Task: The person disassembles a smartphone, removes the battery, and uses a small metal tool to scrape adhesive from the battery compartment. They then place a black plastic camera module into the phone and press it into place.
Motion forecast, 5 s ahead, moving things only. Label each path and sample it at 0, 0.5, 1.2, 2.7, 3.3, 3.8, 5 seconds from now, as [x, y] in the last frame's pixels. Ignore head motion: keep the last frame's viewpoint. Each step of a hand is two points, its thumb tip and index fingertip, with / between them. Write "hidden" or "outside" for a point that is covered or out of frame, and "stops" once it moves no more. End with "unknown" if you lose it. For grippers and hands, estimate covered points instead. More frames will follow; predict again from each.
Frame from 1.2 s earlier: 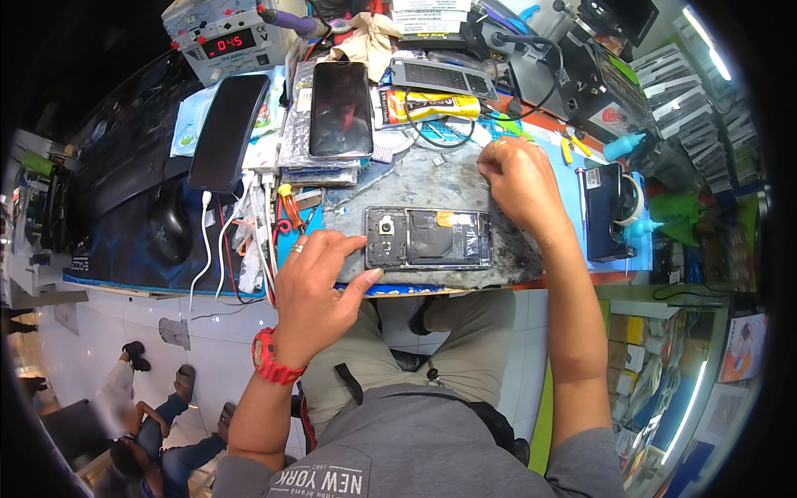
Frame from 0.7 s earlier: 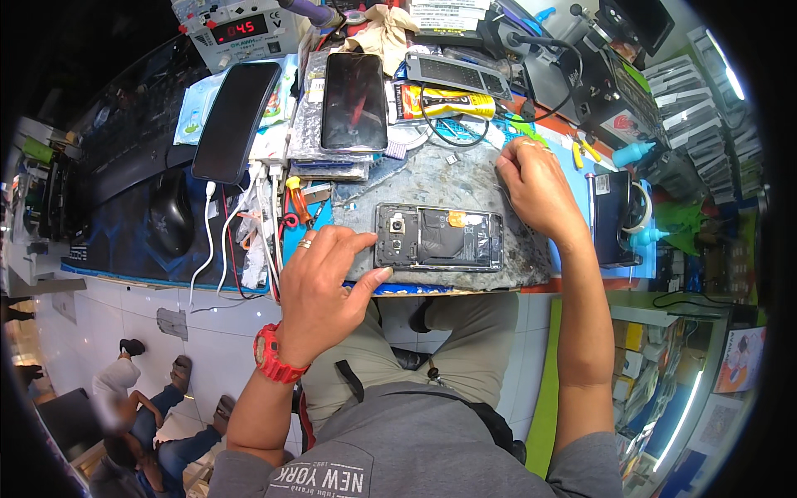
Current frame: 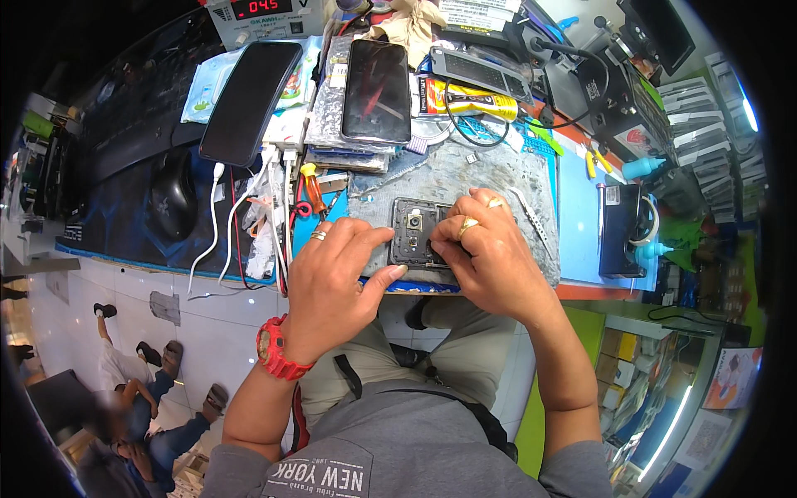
precision screwdriver with red cap: [557, 174] [557, 174] [607, 208] [490, 224] [462, 229] [463, 221] [564, 204]
left hand: [394, 272]/[387, 237] [393, 270]/[387, 236] [377, 268]/[367, 247] [408, 292]/[406, 256] [406, 292]/[406, 256] [407, 291]/[408, 257] [392, 343]/[391, 318]
right hand: [441, 245]/[443, 243] [447, 250]/[443, 237] [580, 224]/[585, 223] [463, 233]/[504, 191] [443, 238]/[450, 186] [441, 233]/[457, 171] [477, 275]/[481, 218]

